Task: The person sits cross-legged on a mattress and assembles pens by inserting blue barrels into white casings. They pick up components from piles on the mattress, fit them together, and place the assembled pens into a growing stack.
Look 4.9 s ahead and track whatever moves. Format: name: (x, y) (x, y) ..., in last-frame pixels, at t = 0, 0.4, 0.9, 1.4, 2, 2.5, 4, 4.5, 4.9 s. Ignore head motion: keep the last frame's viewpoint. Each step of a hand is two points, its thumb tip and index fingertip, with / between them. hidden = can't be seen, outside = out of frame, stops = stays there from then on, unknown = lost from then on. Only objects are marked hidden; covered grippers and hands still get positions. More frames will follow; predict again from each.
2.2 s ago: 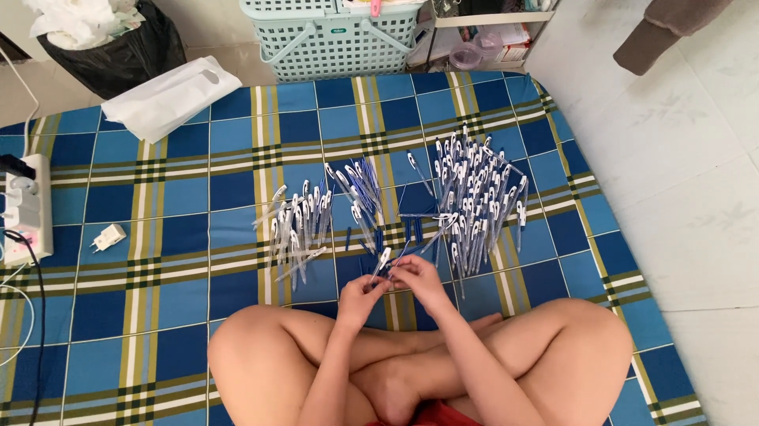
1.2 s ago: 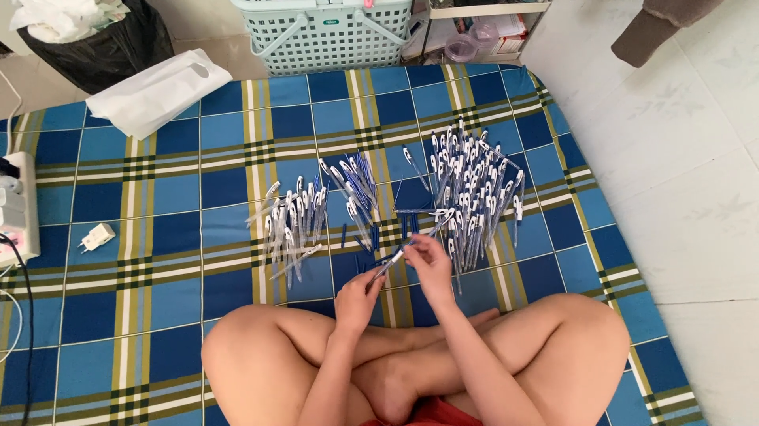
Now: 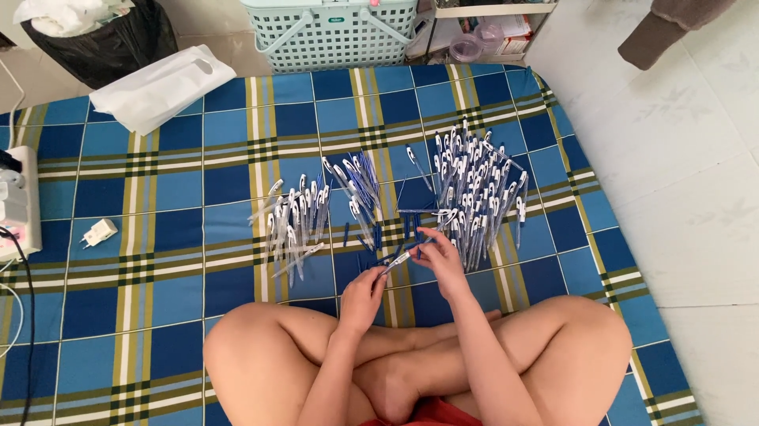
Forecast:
clear pen casing with white clip: (393, 265) (393, 265) (393, 263) (393, 265) (392, 265) (428, 237) hidden hidden hidden
left hand: (384, 275)/(388, 272) (386, 276)/(389, 272) (384, 274)/(388, 269) (384, 275)/(388, 269) (385, 275)/(389, 271) (366, 263)/(361, 255) (303, 262)/(298, 250) stops
right hand: (421, 244)/(417, 230) (424, 236)/(423, 235) (424, 237)/(428, 238) (420, 240)/(422, 243) (408, 247)/(409, 249) (433, 220)/(438, 220) (441, 243)/(437, 239) (442, 240)/(443, 239) (422, 240)/(429, 244)

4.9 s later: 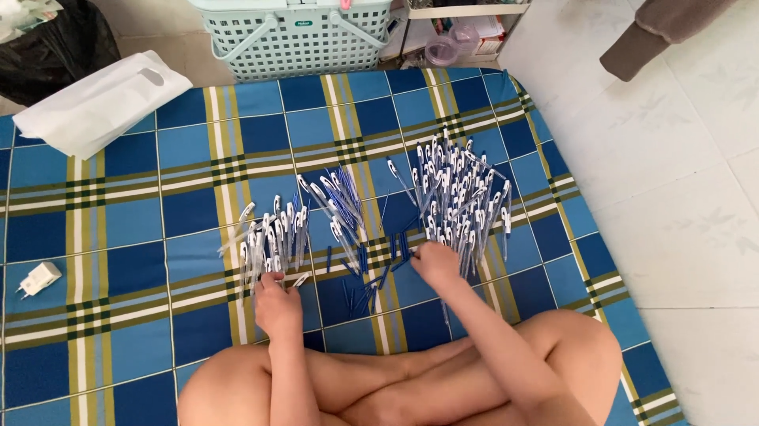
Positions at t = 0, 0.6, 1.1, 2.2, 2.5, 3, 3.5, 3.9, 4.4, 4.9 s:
clear pen casing with white clip: (270, 272) (269, 272) (314, 272) (336, 287) (346, 293) (355, 292) (372, 301) stops
thin blue ink refill: hidden hidden hidden (379, 262) (380, 284) (388, 276) (406, 266) (378, 277) hidden hidden
left hand: (284, 292)/(278, 278) (289, 291)/(276, 278) (321, 290)/(309, 266) (346, 291)/(355, 287) (363, 299)/(361, 297) (368, 303)/(366, 299) (370, 309)/(369, 293) (367, 307)/(363, 291) (365, 305)/(361, 297) (363, 304)/(363, 299)
right hand: (409, 260)/(415, 264) (416, 230)/(416, 225) (377, 208)/(384, 204) (375, 264)/(374, 258) (370, 288)/(375, 272) (384, 280)/(382, 271) (400, 272)/(420, 243) (380, 281)/(379, 268) (391, 289)/(386, 279) (399, 287)/(395, 283)

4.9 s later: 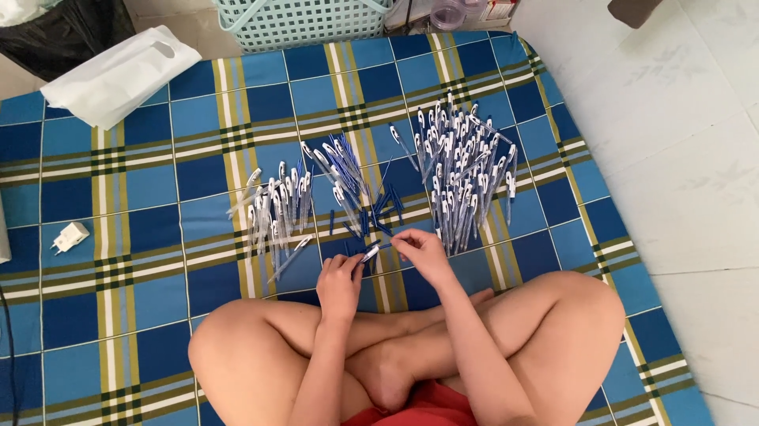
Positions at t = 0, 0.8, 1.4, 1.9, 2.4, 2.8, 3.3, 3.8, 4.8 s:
clear pen casing with white clip: (366, 257) (375, 258) (416, 236) hidden hidden hidden hidden hidden hidden
clear pen casing with white clip: (292, 257) (292, 257) (292, 257) (309, 247) (315, 241) (323, 240) (348, 246) (357, 252) (355, 251)
thin blue ink refill: hidden hidden hidden hidden hidden (367, 179) (379, 208) (375, 224) hidden
left hand: (362, 262)/(362, 257) (371, 264)/(370, 259) (341, 259)/(331, 245) (305, 254)/(304, 249) (317, 246)/(314, 246) (327, 244)/(323, 243) (351, 252)/(349, 249) (359, 258)/(358, 255) (357, 254)/(360, 246)
right hand: (395, 244)/(392, 240) (389, 239)/(392, 234) (415, 218)/(420, 198) (390, 191)/(391, 189) (361, 189)/(362, 180) (369, 192)/(372, 175) (370, 223)/(380, 195) (372, 231)/(381, 198) (377, 227)/(375, 220)

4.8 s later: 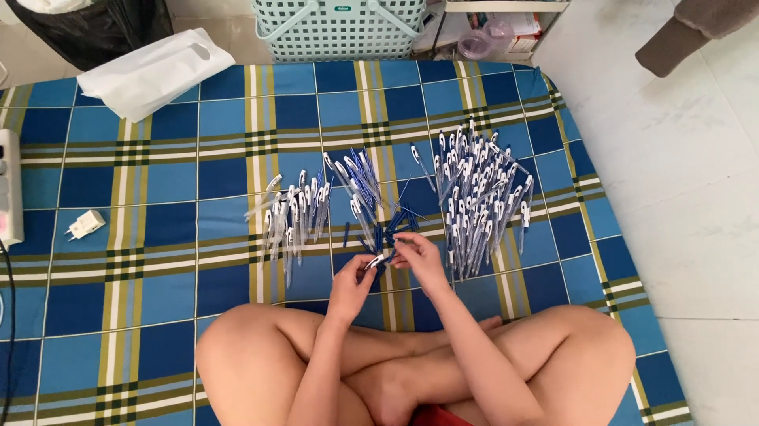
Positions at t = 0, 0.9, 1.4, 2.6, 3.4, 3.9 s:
clear pen casing with white clip: hidden hidden hidden hidden (308, 232) (356, 239)
left hand: (373, 268)/(376, 260) (377, 272)/(382, 265) (374, 271)/(378, 265) (323, 230)/(318, 217) (312, 232)/(310, 228) (351, 256)/(350, 245)
right hand: (396, 244)/(394, 237) (396, 245)/(396, 244) (376, 261)/(376, 245) (388, 229)/(382, 224) (328, 196)/(336, 189) (374, 203)/(382, 190)

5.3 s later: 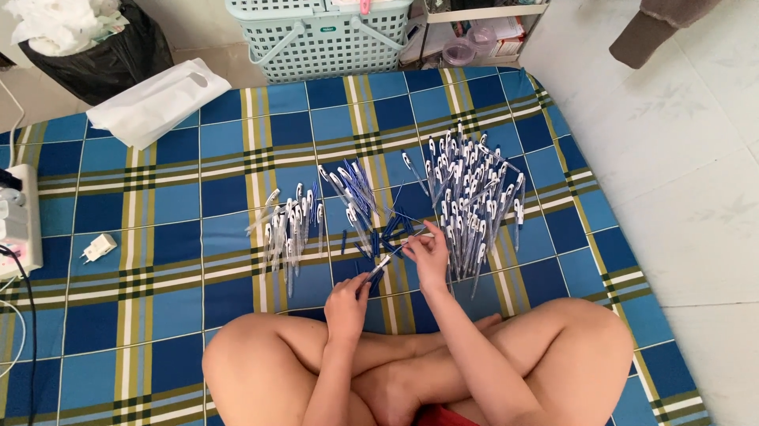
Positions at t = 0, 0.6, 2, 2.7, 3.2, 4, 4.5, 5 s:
clear pen casing with white clip: (377, 269) (372, 265) (370, 272) (376, 275) (377, 275) (383, 266) (463, 215) hidden
short blue pen barrel: hidden (400, 256) (392, 247) (401, 266) (401, 268) (387, 247) hidden hidden
left hand: (368, 281)/(367, 275) (366, 281)/(364, 274) (361, 286)/(361, 280) (362, 282)/(363, 275) (363, 282)/(365, 275) (383, 287)/(381, 277) (377, 280)/(376, 272) (361, 266)/(362, 259)
right hand: (410, 238)/(424, 223) (395, 258)/(399, 255) (399, 254)/(399, 248) (415, 265)/(418, 271) (412, 266)/(416, 271) (381, 263)/(386, 241) (454, 218)/(467, 200) (371, 182)/(366, 182)

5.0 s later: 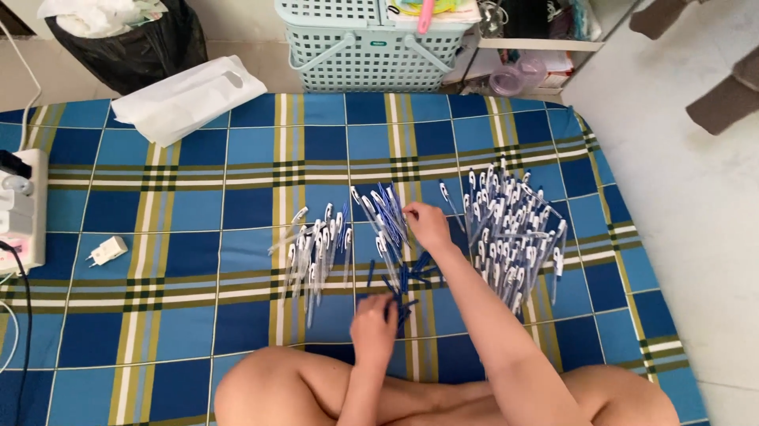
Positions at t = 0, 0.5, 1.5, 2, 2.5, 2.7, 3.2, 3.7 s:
clear pen casing with white clip: hidden (323, 242) (368, 293) (369, 290) (366, 287) (366, 287) (385, 298) (394, 304)
thin blue ink refill: hidden hidden hidden hidden (402, 251) (401, 252) (401, 292) (426, 289)
left hand: (391, 302)/(392, 294) (329, 263)/(321, 247) (369, 308)/(367, 302) (373, 300)/(369, 301) (370, 297)/(369, 296) (373, 297)/(375, 298) (404, 307)/(401, 307) (402, 315)/(404, 322)
right hand: (408, 212)/(402, 210) (392, 218)/(391, 210) (424, 265)/(421, 257) (412, 245)/(410, 238) (400, 256)/(403, 256) (399, 254)/(403, 258) (394, 298)/(394, 303) (442, 275)/(438, 276)

